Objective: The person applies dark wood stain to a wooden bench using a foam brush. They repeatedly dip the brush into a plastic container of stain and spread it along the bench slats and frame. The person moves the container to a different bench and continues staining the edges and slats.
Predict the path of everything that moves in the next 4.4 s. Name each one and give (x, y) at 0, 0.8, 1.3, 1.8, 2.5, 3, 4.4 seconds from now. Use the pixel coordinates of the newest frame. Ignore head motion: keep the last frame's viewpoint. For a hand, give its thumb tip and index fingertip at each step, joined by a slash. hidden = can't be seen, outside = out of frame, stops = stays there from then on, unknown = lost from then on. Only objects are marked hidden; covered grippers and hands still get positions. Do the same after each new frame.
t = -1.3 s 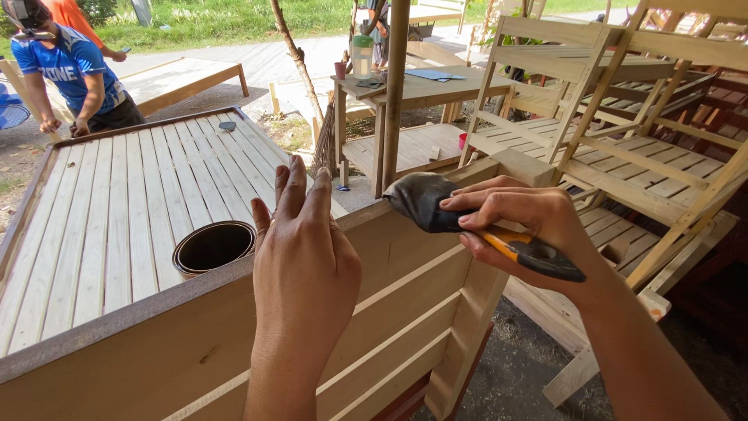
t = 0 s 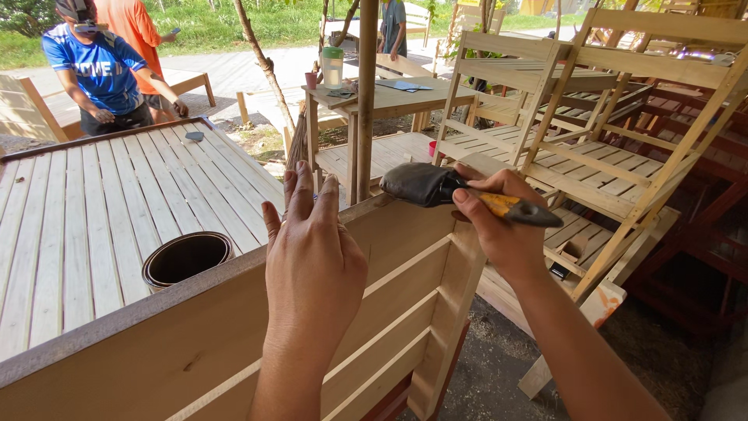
cloth-wrapped brush with orange and black handle: (465, 196) (481, 198) (520, 179) (372, 248) (391, 222) (524, 158) (524, 164)
left hand: (332, 235)/(327, 181) (361, 230)/(357, 176) (366, 227)/(364, 172) (258, 216)/(266, 157) (269, 211)/(255, 171) (374, 218)/(365, 184) (446, 222)/(438, 175)
right hand: (466, 188)/(475, 191) (484, 185)/(495, 192) (503, 179)/(519, 189) (378, 248)/(400, 243) (388, 225)/(396, 220) (507, 147)/(524, 147) (514, 160)/(525, 164)

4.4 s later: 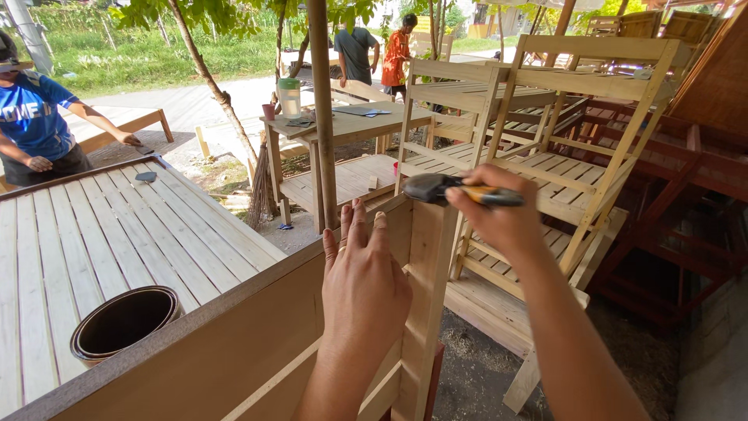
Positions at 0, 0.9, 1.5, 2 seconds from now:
cloth-wrapped brush with orange and black handle: (462, 192) (542, 203) (423, 211) (198, 313)
left hand: (385, 262)/(375, 213) (391, 277)/(380, 223) (304, 319)/(274, 253) outside
right hand: (452, 189)/(463, 191) (524, 192)/(533, 198) (412, 202)/(427, 203) (184, 313)/(223, 311)

